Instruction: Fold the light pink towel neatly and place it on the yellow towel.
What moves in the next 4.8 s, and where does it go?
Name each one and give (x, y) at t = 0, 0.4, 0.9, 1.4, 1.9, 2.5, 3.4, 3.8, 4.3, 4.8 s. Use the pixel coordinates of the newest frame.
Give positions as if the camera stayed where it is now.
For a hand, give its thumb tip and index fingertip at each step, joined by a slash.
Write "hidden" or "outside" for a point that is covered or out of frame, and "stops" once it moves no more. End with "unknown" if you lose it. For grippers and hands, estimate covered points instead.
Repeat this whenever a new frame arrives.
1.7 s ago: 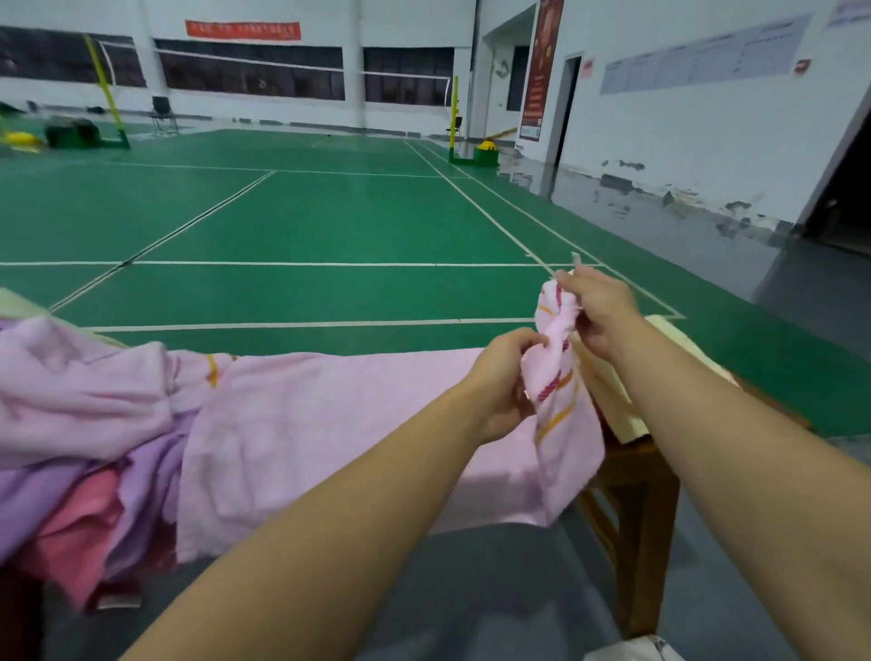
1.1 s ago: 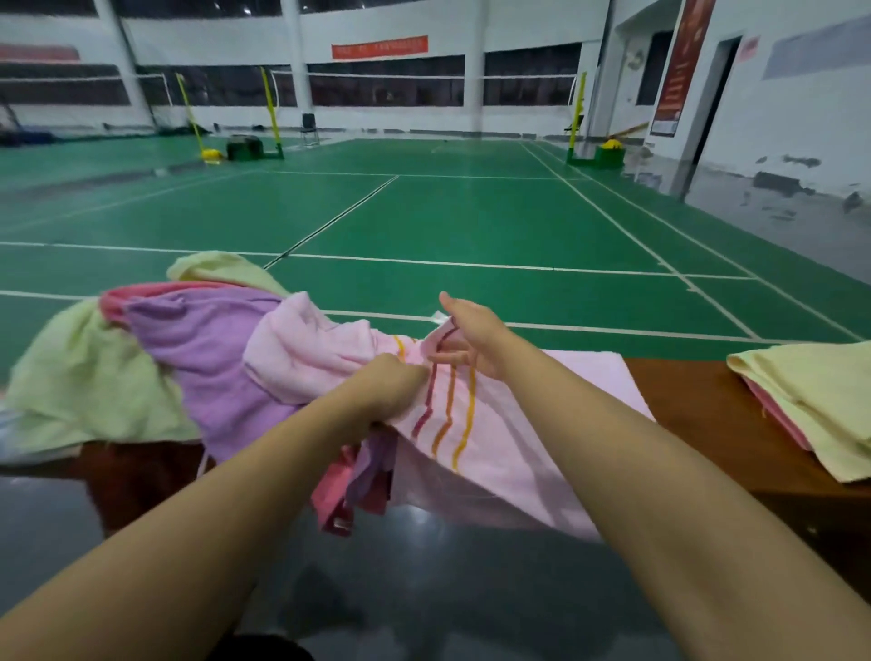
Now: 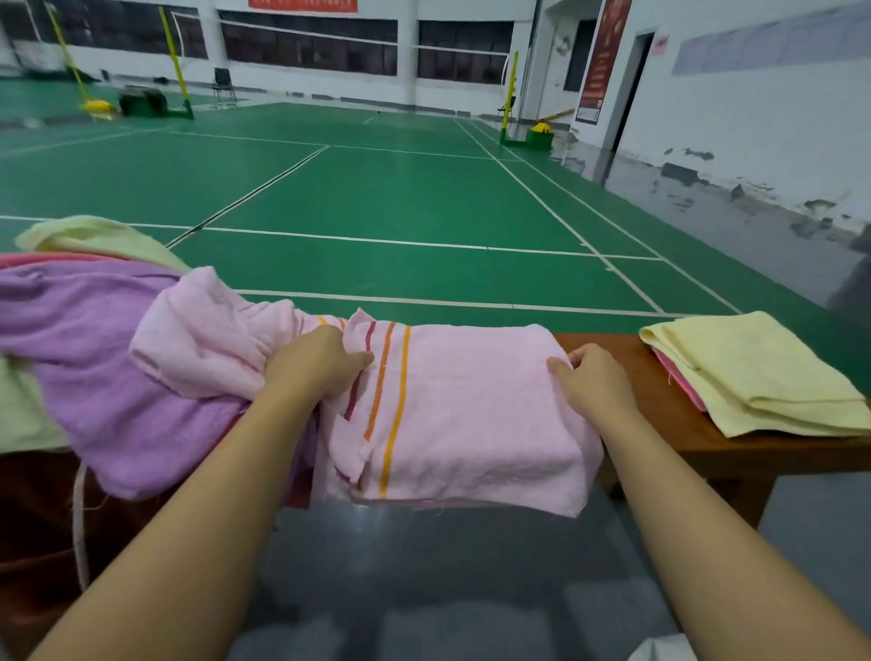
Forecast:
light pink striped towel: (463, 413) (464, 413) (465, 360) (482, 378) (482, 420) (492, 404) (493, 414) (495, 398) (494, 350) (479, 397)
left hand: (369, 347)/(338, 343) (363, 314)/(345, 294) (346, 260)/(343, 235) (372, 309)/(364, 259) (462, 404)/(443, 414) (470, 376)/(450, 368) (445, 367)/(435, 369) (441, 317)/(415, 291) (438, 288)/(433, 253) (431, 354)/(419, 318)
right hand: (555, 357)/(566, 368) (569, 336)/(567, 334) (606, 291)/(613, 274) (584, 330)/(600, 293) (498, 381)/(485, 378) (513, 381)/(528, 376) (534, 365)/(545, 368) (551, 331)/(565, 319) (551, 317)/(578, 262) (519, 374)/(537, 337)

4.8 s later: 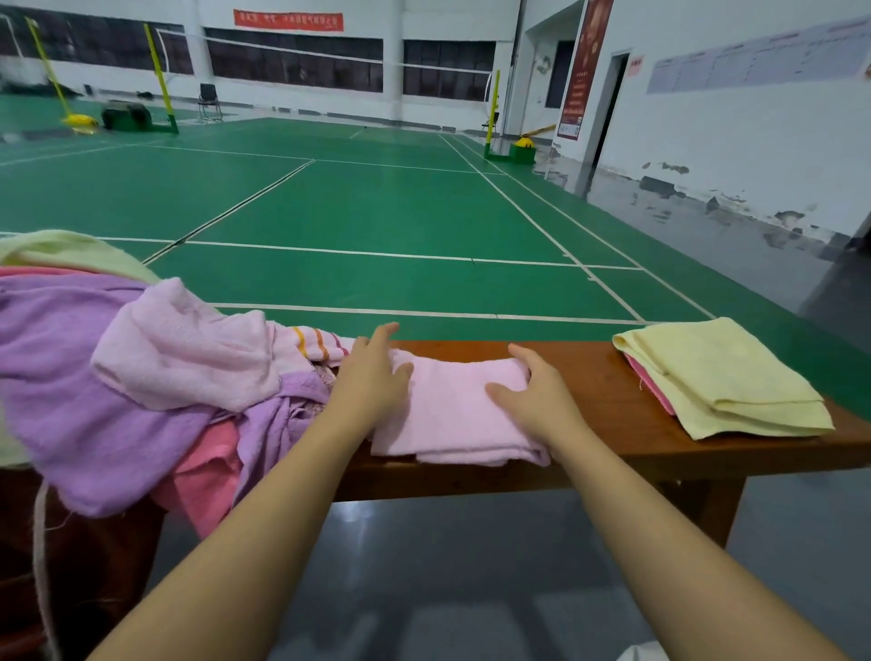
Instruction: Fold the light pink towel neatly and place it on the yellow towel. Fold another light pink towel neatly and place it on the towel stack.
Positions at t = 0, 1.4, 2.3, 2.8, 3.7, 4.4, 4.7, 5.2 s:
light pink striped towel: (453, 406) (454, 401) (468, 415) (507, 382) (717, 357) (745, 358) stops
light pink striped towel: (188, 352) (188, 352) (188, 352) (188, 352) (188, 352) (188, 352) (205, 371) (327, 333)
left hand: (405, 364)/(393, 328) (436, 376)/(404, 357) (442, 382)/(382, 351) (478, 372)/(445, 334) (697, 358)/(667, 336) (359, 291)/(332, 267) (259, 337)/(229, 346) (299, 316)/(266, 330)
right hand: (492, 382)/(510, 345) (483, 380)/(486, 358) (502, 381)/(506, 368) (538, 358)/(532, 337) (724, 343)/(732, 344) (385, 305)/(394, 299) (254, 369)/(262, 364) (402, 293)/(392, 295)

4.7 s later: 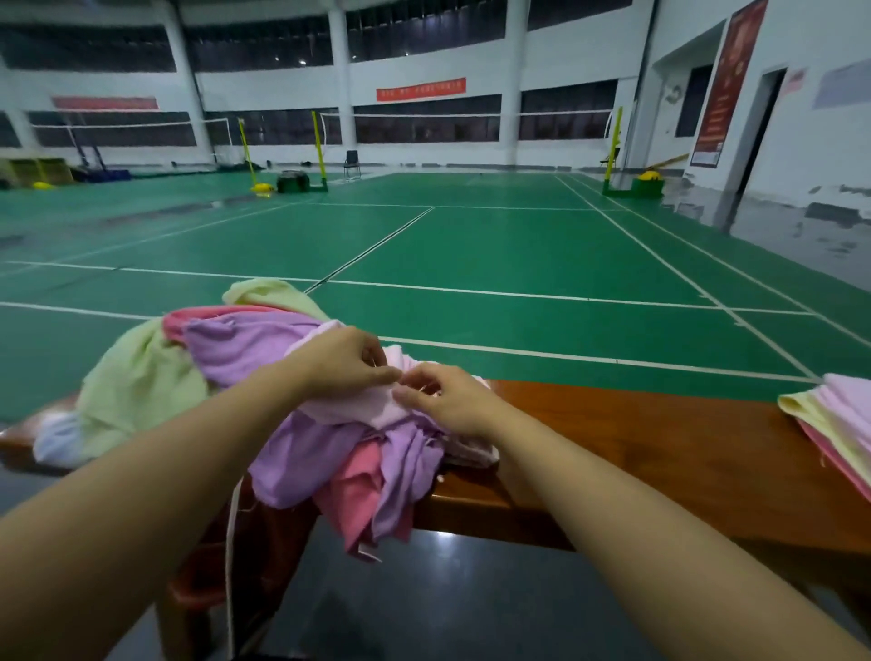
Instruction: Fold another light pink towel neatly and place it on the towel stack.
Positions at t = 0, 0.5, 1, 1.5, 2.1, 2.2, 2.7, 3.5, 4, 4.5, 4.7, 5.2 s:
light pink striped towel: (361, 395) (462, 370) (602, 432) (580, 426) (577, 419) (575, 418) (565, 397) (600, 356) (611, 358) (644, 284) (663, 259) (584, 381)
left hand: (399, 369)/(374, 374) (433, 352)/(405, 363) (532, 372)/(523, 364) (502, 435)/(501, 418) (502, 352)/(482, 376) (500, 351)/(472, 376) (491, 351)/(461, 368) (503, 279)/(456, 311) (482, 253)/(430, 293) (437, 76)/(355, 121) (429, 1)/(332, 66) (466, 253)/(403, 258)
right hand: (393, 396)/(398, 393) (527, 335)/(516, 336) (680, 355)/(702, 372) (588, 474)/(615, 464) (589, 441)/(607, 458) (572, 460)/(595, 471) (672, 354)/(653, 361) (760, 252)/(780, 274) (841, 283)/(859, 313) outside outside (772, 293)/(790, 318)

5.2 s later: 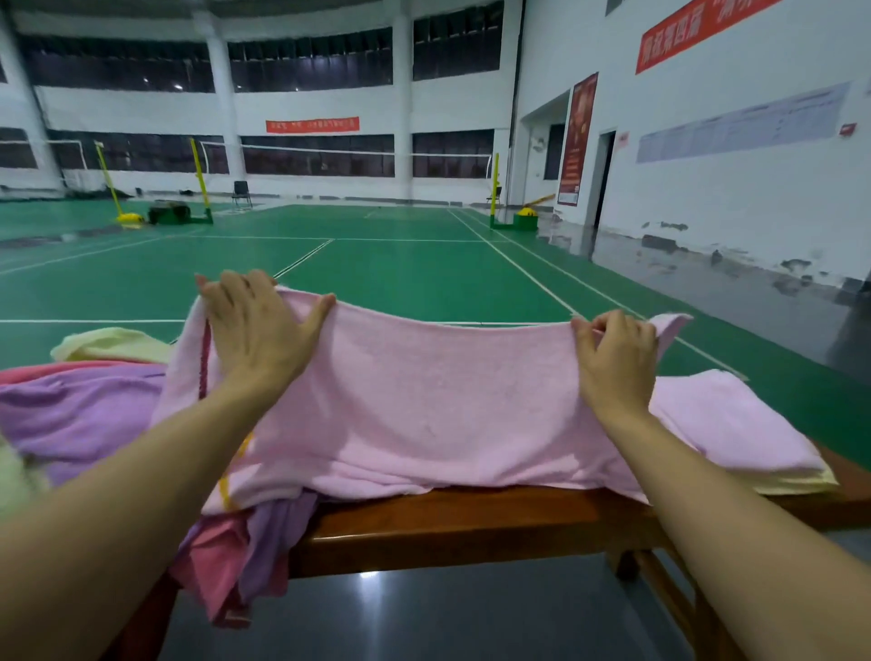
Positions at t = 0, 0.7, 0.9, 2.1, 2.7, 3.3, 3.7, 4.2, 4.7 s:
light pink striped towel: (442, 406) (374, 428) (378, 436) (383, 472) (385, 473) (393, 475) (377, 466) (347, 464) (412, 475)
left hand: (331, 297)/(267, 303) (443, 463)/(428, 463) (442, 480)/(431, 470) (525, 468)/(501, 435) (569, 460)/(557, 454) (606, 468)/(597, 475) (562, 445)/(573, 457) (521, 409)/(523, 430) (601, 388)/(614, 413)
right hand: (577, 319)/(593, 337) (534, 418)/(549, 444) (539, 469)/(547, 466) (541, 418)/(559, 414) (575, 404)/(592, 407) (582, 428)/(608, 424) (576, 402)/(572, 413) (529, 367)/(526, 377) (620, 344)/(637, 348)

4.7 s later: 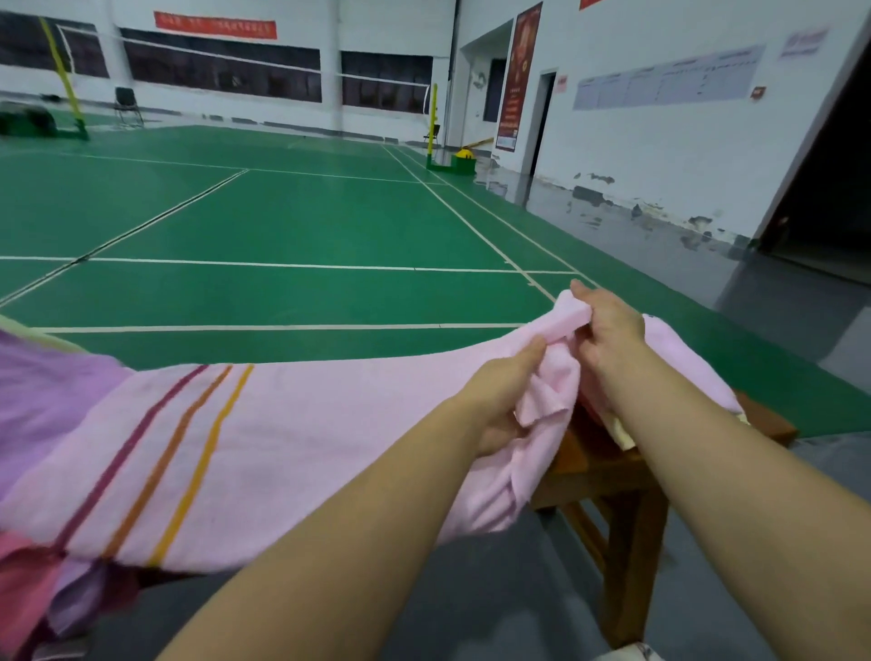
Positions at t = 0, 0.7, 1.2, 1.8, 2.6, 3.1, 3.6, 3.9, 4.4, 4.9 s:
light pink striped towel: (320, 443) (307, 459) (210, 484) (282, 461) (280, 429) (295, 330) (349, 449) (332, 464) (368, 435) (373, 452)
left hand: (539, 336)/(551, 365) (252, 352)/(244, 363) (95, 386)/(39, 440) (160, 392)/(111, 402) (104, 311)/(106, 304) (113, 261)/(94, 204) (214, 400)/(223, 356) (295, 412)/(295, 422) (347, 432)/(327, 416) (321, 409)/(266, 409)
right hand: (561, 287)/(577, 292) (282, 306)/(321, 295) (200, 292)/(211, 306) (411, 410)/(446, 424) (431, 328)/(435, 328) (455, 263)/(475, 237) (440, 404)/(453, 357) (361, 400)/(354, 398) (392, 404)/(410, 393) (408, 402)/(439, 423)

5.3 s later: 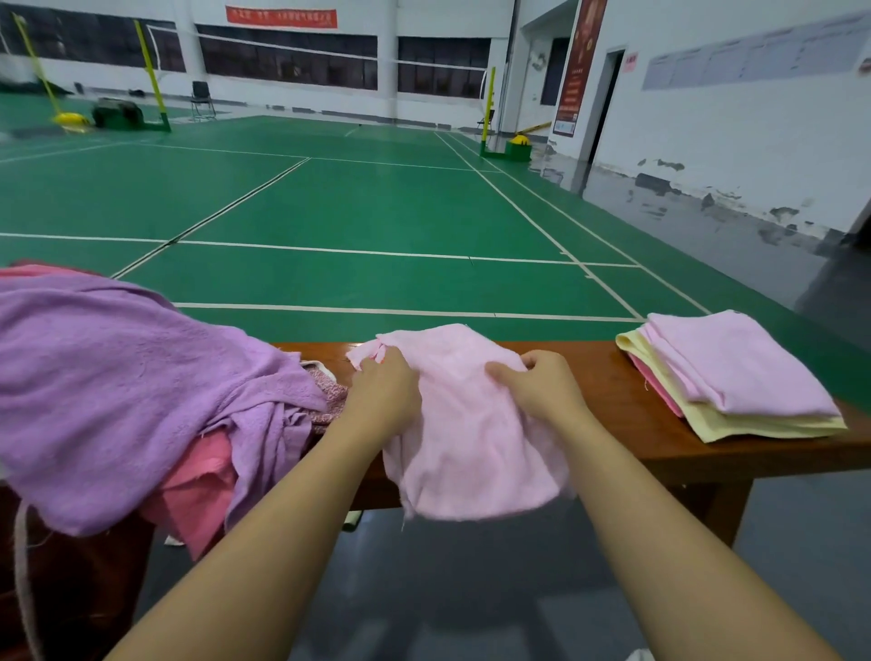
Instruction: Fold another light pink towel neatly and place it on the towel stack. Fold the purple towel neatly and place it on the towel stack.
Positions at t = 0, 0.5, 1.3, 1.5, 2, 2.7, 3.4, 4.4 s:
light pink striped towel: (465, 420) (464, 398) (457, 402) (450, 404) (448, 385) (474, 388) (734, 326) (642, 320)
left hand: (405, 373)/(395, 366) (396, 310)/(382, 297) (413, 356)/(394, 307) (396, 349)/(385, 321) (435, 387)/(412, 406) (442, 355)/(415, 356) (691, 328)/(667, 280) (264, 316)/(249, 317)
right hand: (488, 364)/(505, 380) (509, 321)/(527, 308) (483, 367)/(507, 328) (494, 366)/(507, 348) (475, 365)/(477, 383) (504, 365)/(517, 358) (731, 300)/(735, 307) (296, 333)/(325, 365)

